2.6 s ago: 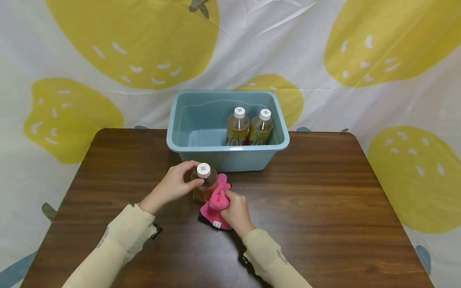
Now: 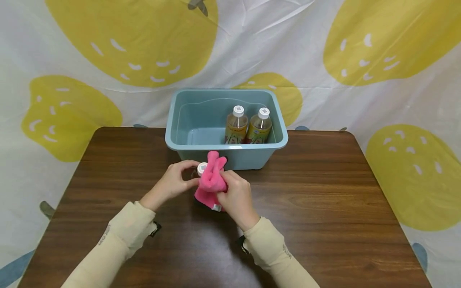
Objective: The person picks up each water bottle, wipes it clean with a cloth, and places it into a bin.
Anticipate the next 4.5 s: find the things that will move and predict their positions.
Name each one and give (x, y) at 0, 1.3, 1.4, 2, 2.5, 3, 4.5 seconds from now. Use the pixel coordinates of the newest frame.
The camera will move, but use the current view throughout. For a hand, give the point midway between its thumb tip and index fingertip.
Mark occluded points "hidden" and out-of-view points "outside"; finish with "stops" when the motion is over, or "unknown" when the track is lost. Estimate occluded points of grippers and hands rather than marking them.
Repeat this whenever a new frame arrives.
pink cleaning cloth: (211, 182) (218, 204) (219, 202) (215, 183) (211, 182) stops
right hand: (221, 178) (228, 198) (228, 194) (224, 177) (217, 175) (220, 183) (219, 181)

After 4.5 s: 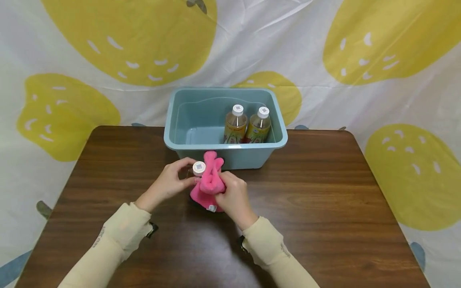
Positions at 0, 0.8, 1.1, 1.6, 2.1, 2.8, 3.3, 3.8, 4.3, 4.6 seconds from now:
pink cleaning cloth: (207, 184) (211, 202) (207, 183) (209, 186) (211, 202) (218, 202) (221, 187) (213, 181) (211, 182) (215, 192)
right hand: (219, 181) (221, 195) (217, 179) (219, 183) (221, 198) (226, 195) (226, 180) (218, 176) (220, 179) (224, 191)

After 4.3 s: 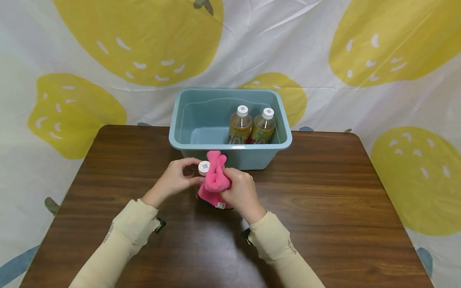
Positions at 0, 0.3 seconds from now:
pink cleaning cloth: (215, 182) (218, 192)
right hand: (223, 179) (228, 191)

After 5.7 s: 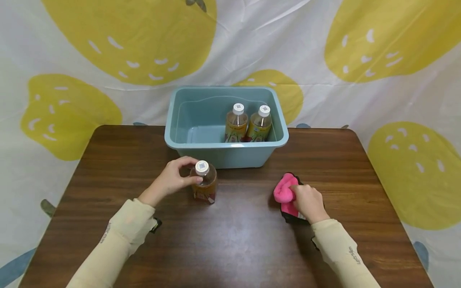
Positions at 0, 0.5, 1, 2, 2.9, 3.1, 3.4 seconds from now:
tea bottle with white cap: (205, 182) (205, 182) (205, 182) (205, 182) (205, 183) (205, 183) (199, 171)
pink cleaning cloth: (290, 197) (295, 190) (298, 190) stops
left hand: (206, 171) (206, 171) (207, 171) (207, 170) (209, 170) (208, 169) (200, 157)
right hand: (294, 193) (289, 185) (291, 183) (286, 142) (279, 145) stops

